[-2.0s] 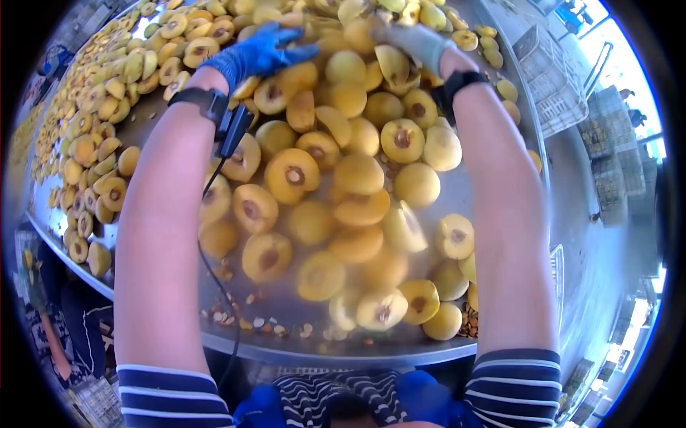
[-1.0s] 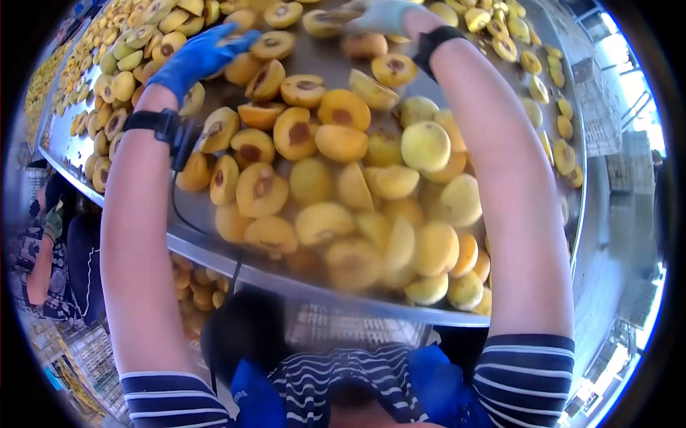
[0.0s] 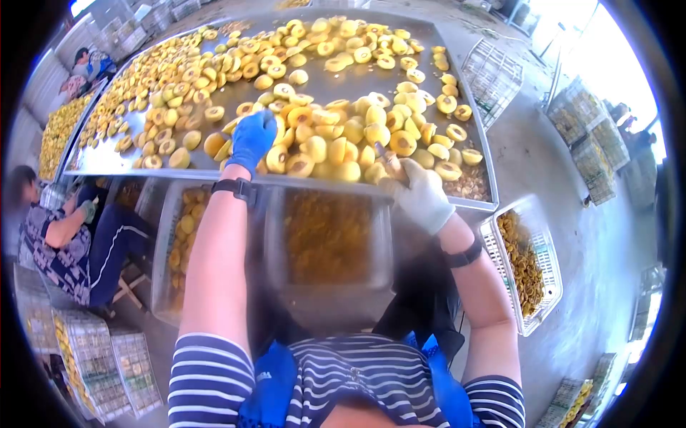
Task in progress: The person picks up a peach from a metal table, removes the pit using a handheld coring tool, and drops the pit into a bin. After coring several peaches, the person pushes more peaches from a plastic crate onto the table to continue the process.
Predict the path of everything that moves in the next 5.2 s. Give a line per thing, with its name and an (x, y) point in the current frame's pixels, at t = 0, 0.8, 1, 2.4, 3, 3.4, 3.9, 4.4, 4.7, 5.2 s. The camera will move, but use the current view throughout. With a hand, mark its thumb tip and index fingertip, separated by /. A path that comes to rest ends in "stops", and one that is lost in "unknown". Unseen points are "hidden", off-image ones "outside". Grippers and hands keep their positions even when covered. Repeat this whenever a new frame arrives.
wooden-handled coring tool: (388, 162) (318, 199) (317, 203) (358, 234) (322, 206) (319, 202) (310, 214) (348, 247) (342, 227) (324, 187)
yellow peach half: (260, 118) (298, 186) (302, 184) hidden hidden hidden hidden hidden hidden hidden
yellow peach half: hidden (249, 168) (249, 168) (277, 151) (295, 178) (301, 185) (313, 194) (218, 220) hidden hidden
yellow peach half: hidden (266, 164) (266, 164) (266, 164) (266, 164) (266, 164) (266, 164) (266, 164) (278, 157) (291, 183)
left hand: (275, 117)/(272, 116) (299, 172)/(304, 161) (287, 162)/(305, 157) (287, 154)/(275, 145) (293, 173)/(294, 150) (279, 167)/(300, 157) (298, 166)/(318, 171) (219, 183)/(211, 175) (285, 155)/(271, 137) (303, 179)/(296, 156)
right hand: (381, 177)/(394, 172) (312, 216)/(323, 206) (312, 217)/(322, 209) (371, 237)/(374, 234) (312, 219)/(325, 209) (309, 219)/(319, 213) (302, 238)/(305, 238) (352, 250)/(353, 243) (343, 236)/(352, 227) (303, 202)/(309, 200)

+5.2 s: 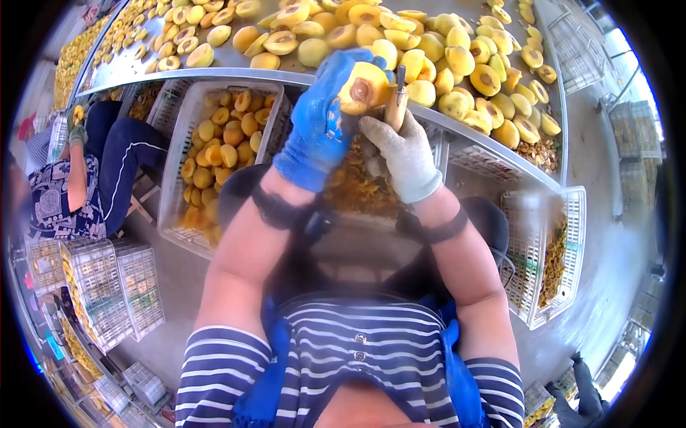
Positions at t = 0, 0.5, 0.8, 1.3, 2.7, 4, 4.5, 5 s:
wooden-handled coring tool: (397, 105) (369, 124) (366, 136) (364, 147) (426, 97) (376, 133) (373, 138) (375, 153)
yellow peach half: (362, 89) (350, 98) (357, 103) (363, 118) hidden hidden hidden hidden
yellow peach half: (359, 68) (359, 68) (359, 68) (359, 68) (387, 105) (376, 103) (380, 111) (390, 128)
left hand: (373, 88)/(367, 55) (340, 67)/(368, 69) (352, 75)/(372, 76) (372, 83)/(387, 100) (396, 123)/(425, 67) (373, 60)/(389, 77) (381, 67)/(397, 83) (402, 92)/(405, 102)
right hand: (365, 119)/(372, 117) (369, 139)/(382, 129) (364, 149)/(373, 140) (349, 179)/(355, 181) (403, 104)/(399, 105) (367, 146)/(379, 142) (355, 167)/(362, 172) (355, 181)/(363, 184)

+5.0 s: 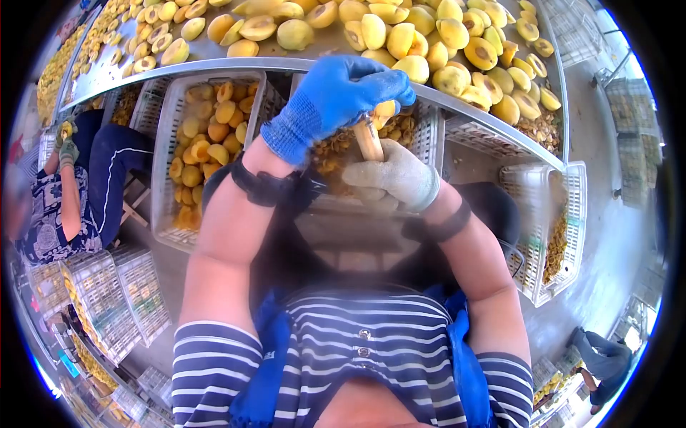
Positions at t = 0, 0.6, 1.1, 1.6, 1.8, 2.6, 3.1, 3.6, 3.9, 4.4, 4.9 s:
wooden-handled coring tool: (368, 138) (378, 145) (388, 134) (395, 124) (379, 98) (389, 109) (368, 106) (372, 102) (365, 109) (373, 115) (369, 127)
yellow peach half: (383, 110) (343, 83) hidden hidden hidden hidden hidden hidden hidden hidden hidden
yellow peach half: (295, 34) (295, 34) (293, 26) (295, 31) (338, 62) (370, 83) (363, 73) (362, 74) (360, 74) (379, 82) (383, 97)
left hand: (394, 69)/(398, 80) (328, 40)/(364, 45) (315, 25)/(293, 7) (275, 3)/outside (362, 63)/(360, 22) (357, 58)/(381, 45) (345, 52)/(361, 40) (359, 63)/(359, 33) (355, 66)/(355, 35) (366, 39)/(389, 51) (393, 60)/(399, 68)
right hand: (347, 170)/(356, 173) (368, 187)/(375, 180) (417, 197)/(415, 192) (384, 148)/(402, 138) (356, 125)/(380, 124) (371, 132)/(394, 127) (354, 122)/(367, 119) (364, 115)/(377, 110) (347, 124)/(354, 122) (348, 148)/(359, 156) (342, 159)/(351, 165)

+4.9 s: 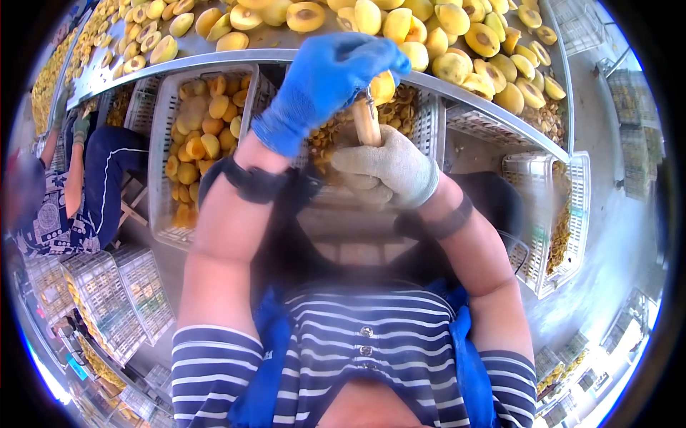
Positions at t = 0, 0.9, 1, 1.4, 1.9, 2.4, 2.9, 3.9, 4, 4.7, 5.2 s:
wooden-handled coring tool: (366, 120) (372, 146) (382, 148) (389, 164) (421, 142) (447, 94) (396, 88) (362, 125) (361, 129) (396, 160) (360, 96)
yellow peach half: (379, 87) (348, 83) (307, 77) hidden hidden hidden hidden hidden hidden hidden hidden
yellow peach half: (305, 17) (305, 17) (305, 17) (305, 17) (305, 17) (345, 30) (344, 75) (370, 89) (369, 96) hidden hidden
yellow peach half: (233, 43) (233, 43) (233, 43) (233, 43) (233, 43) (233, 43) (233, 43) (233, 43) (233, 43) (255, 41) (293, 40)
left hand: (389, 46)/(397, 55) (348, 56)/(378, 37) (268, 39)/(314, 19) (387, 148)/(386, 127) (390, 77)/(386, 69) (339, 43)/(366, 17) (344, 40)/(357, 20) (360, 42)/(387, 52) (362, 44)/(400, 64) (255, 34)/(235, 29) (295, 29)/outside
right hand: (336, 155)/(347, 161) (366, 198)/(367, 191) (373, 196)/(373, 190) (379, 187)/(381, 171) (434, 149)/(435, 146) (420, 109)/(428, 99) (360, 118)/(372, 106) (344, 158)/(353, 166) (355, 168)/(363, 176) (408, 168)/(406, 157) (337, 128)/(361, 116)

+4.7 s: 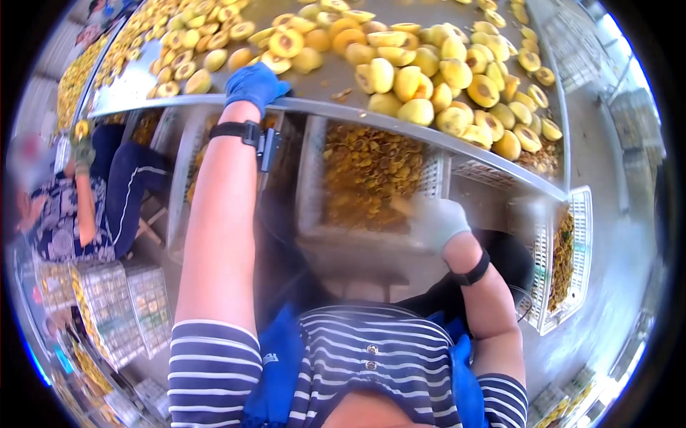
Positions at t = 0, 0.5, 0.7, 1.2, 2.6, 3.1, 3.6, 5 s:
wooden-handled coring tool: (402, 205) (371, 150) (370, 147) (360, 159) (411, 126) (418, 133) (387, 143) (420, 162)
yellow peach half: (285, 94) (319, 105) (348, 128) (354, 122) hidden hidden hidden hidden
yellow peach half: hidden (252, 79) (252, 79) (252, 79) (274, 79) (403, 135) (378, 113) hidden
left hand: (283, 82)/(265, 75) (322, 95)/(328, 55) (355, 108)/(364, 81) (357, 104)/(368, 93) (275, 89)/(286, 68) (415, 128)/(407, 88) (361, 87)/(378, 83) (384, 92)/(362, 70)
right hand: (412, 213)/(411, 203) (351, 177)/(371, 167) (349, 173)/(368, 167) (338, 191)/(339, 190) (393, 148)/(407, 137) (405, 139)/(412, 128) (368, 163)/(383, 160) (405, 179)/(423, 172)

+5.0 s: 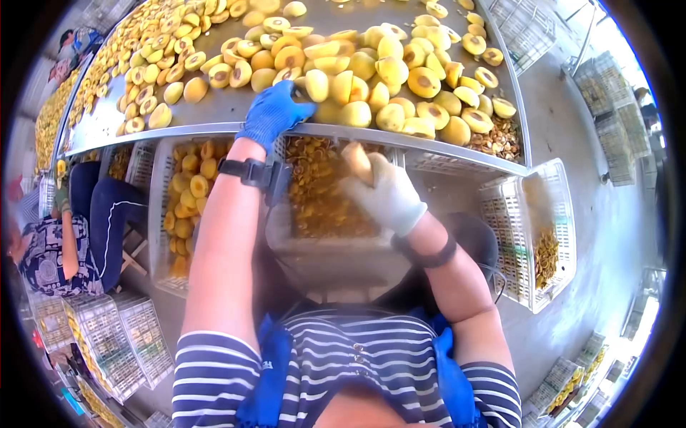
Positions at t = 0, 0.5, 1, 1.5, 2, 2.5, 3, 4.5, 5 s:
wooden-handled coring tool: (358, 163) (351, 132) (324, 146) (317, 153) (323, 152) (307, 166) (309, 190) (324, 154) (323, 159)
yellow peach half: (299, 94) (320, 157) (294, 148) (287, 131) (294, 134) (295, 133) (316, 164) hidden hidden
left hand: (320, 102)/(300, 85) (336, 150)/(346, 116) (257, 101)/(293, 96) (259, 107)/(298, 94) (265, 113)/(303, 99) (271, 108)/(295, 104) (328, 128)/(338, 144) (294, 130)/(299, 104) (293, 126)/(295, 100)
right hand: (343, 181)/(364, 172) (326, 154)/(333, 142) (300, 165)/(316, 151) (299, 174)/(319, 164) (314, 166)/(329, 159) (294, 196)/(305, 199) (302, 221)/(307, 222) (312, 171)/(335, 157) (311, 177)/(329, 166)

